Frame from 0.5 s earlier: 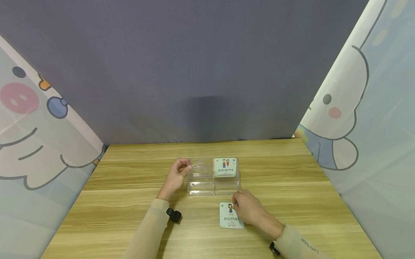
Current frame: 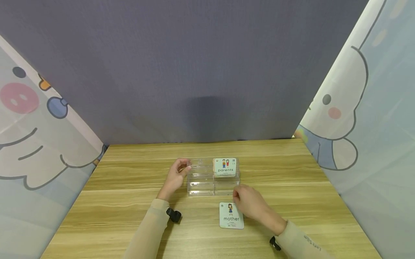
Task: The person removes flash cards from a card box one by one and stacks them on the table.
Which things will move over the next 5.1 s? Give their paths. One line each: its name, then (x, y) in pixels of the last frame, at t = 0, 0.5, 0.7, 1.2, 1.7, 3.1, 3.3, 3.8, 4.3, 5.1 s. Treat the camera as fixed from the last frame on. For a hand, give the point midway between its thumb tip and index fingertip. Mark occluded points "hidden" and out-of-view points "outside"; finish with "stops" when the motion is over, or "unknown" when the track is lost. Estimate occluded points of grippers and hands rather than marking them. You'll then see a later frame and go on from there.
right hand: (235, 203) (235, 194) (235, 190) (237, 181) (237, 172) (231, 162) stops

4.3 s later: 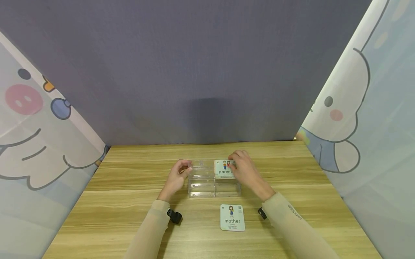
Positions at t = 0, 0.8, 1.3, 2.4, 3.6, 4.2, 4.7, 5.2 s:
pale blue "parents" flash card: (226, 169) (227, 167) (229, 164) (230, 167) (231, 174) (233, 179) (233, 183) (233, 187)
right hand: (229, 165) (231, 162) (233, 160) (235, 161) (236, 168) (237, 172) (238, 177) (237, 182)

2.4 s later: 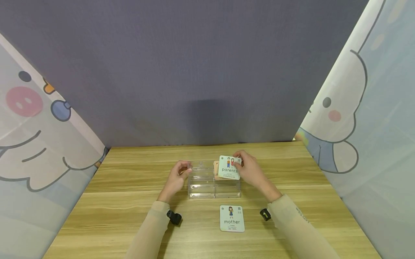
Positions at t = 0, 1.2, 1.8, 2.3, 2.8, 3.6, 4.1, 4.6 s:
pale blue "parents" flash card: (230, 168) (231, 174) (232, 179) (232, 183) (232, 187) (232, 195) (232, 200) (233, 207)
right hand: (234, 162) (235, 169) (236, 173) (237, 178) (237, 182) (236, 190) (235, 195) (236, 202)

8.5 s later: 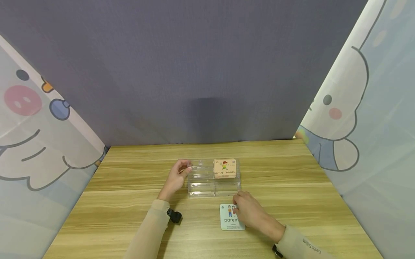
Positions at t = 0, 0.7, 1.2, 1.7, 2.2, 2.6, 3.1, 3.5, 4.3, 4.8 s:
right hand: (235, 214) (235, 207) (235, 199) (235, 190) (236, 182) (236, 176) (236, 168) (235, 164) (232, 161) (230, 164)

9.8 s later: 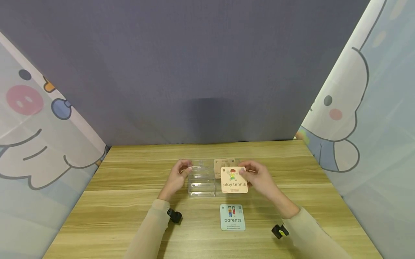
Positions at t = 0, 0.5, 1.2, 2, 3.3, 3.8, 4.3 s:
orange "play tennis" flash card: (234, 180) (234, 185) (234, 191) (233, 199) (232, 211) (232, 214) (232, 215)
right hand: (240, 172) (240, 177) (239, 183) (238, 193) (234, 204) (234, 208) (235, 210)

